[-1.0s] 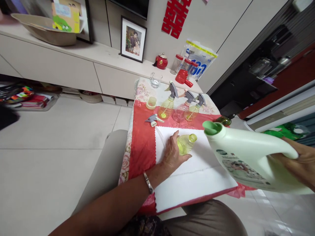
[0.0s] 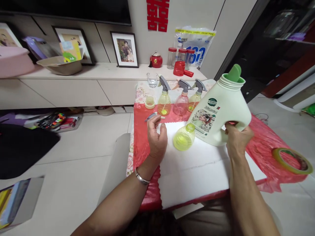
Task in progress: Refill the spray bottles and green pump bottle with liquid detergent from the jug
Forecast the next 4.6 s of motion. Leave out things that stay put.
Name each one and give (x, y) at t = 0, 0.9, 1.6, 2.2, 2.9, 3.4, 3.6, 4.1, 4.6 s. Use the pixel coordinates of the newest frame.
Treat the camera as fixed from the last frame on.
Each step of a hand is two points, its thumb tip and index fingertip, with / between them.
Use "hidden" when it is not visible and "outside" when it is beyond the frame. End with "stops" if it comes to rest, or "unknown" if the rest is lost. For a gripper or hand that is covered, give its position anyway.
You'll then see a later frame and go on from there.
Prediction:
pale green detergent jug: (220, 113) (226, 115) stops
grey trigger spray head with tube: (153, 117) (155, 117) (157, 115) (157, 78) (189, 69) (195, 113) (194, 118) (192, 122) (193, 123)
left hand: (163, 124)/(161, 117) (158, 122)/(158, 123) (157, 120)/(152, 121) (167, 86)/(165, 85) (199, 83)/(188, 82) (201, 121)/(195, 114) (198, 126)/(193, 118) (196, 132)/(193, 122) (194, 130)/(194, 122)
right hand: (226, 123)/(228, 125) (244, 141)/(246, 129) (248, 141)/(248, 130) (257, 137)/(261, 128) (256, 136)/(260, 127) (261, 135)/(267, 122) (236, 135)/(235, 125) (199, 135)/(196, 128) (196, 132)/(192, 124)

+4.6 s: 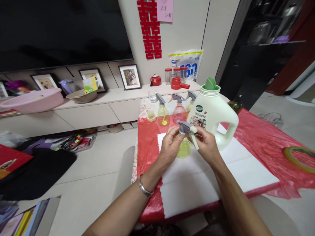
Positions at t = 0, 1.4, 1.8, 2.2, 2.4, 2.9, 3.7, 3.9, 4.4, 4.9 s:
left hand: (185, 134)/(185, 127) (182, 132)/(180, 131) stops
right hand: (189, 136)/(185, 129) (185, 135)/(182, 130) (185, 135)/(181, 130) (185, 135)/(181, 134) (185, 135)/(181, 133) (183, 137)/(184, 133) (183, 139)/(185, 136) (186, 137)/(185, 135) (187, 136)/(183, 132) (184, 139)/(186, 132)

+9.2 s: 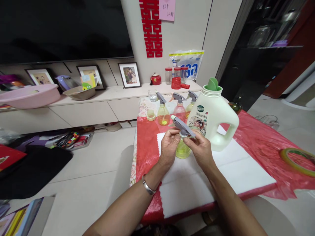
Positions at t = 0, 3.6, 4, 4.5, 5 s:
grey trigger spray head with tube: (182, 127) (256, 98) stops
yellow spray bottle: (190, 108) (190, 108) (189, 111) (196, 84) (174, 91)
grey trigger spray head with tube: (192, 96) (192, 96) (194, 86) (196, 68) (168, 54)
left hand: (181, 135)/(180, 133) (186, 89)/(193, 86) (194, 99)/(197, 99) (193, 72)/(196, 74) (164, 63)/(172, 64)

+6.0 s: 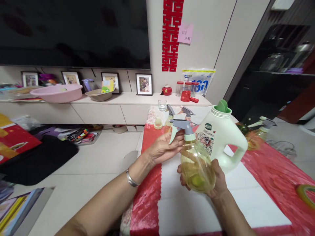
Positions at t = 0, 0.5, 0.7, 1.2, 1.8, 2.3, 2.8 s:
yellow spray bottle: (197, 167) (193, 173) (189, 167) (187, 155) (206, 163) (203, 157) (191, 156)
grey trigger spray head with tube: (182, 127) (171, 135) (171, 134) (168, 133) (152, 133) (166, 143) (165, 144)
left hand: (181, 144)/(185, 134) (177, 145)/(182, 140) (181, 148)/(179, 138) (176, 137)/(173, 132) (159, 132)/(157, 133) (174, 149)/(171, 146) (189, 163)/(182, 142)
right hand: (214, 159)/(184, 156) (205, 163)/(181, 162) (202, 165)/(182, 151) (183, 165)/(191, 143) (215, 171)/(202, 149) (210, 166)/(201, 144) (197, 166)/(191, 145)

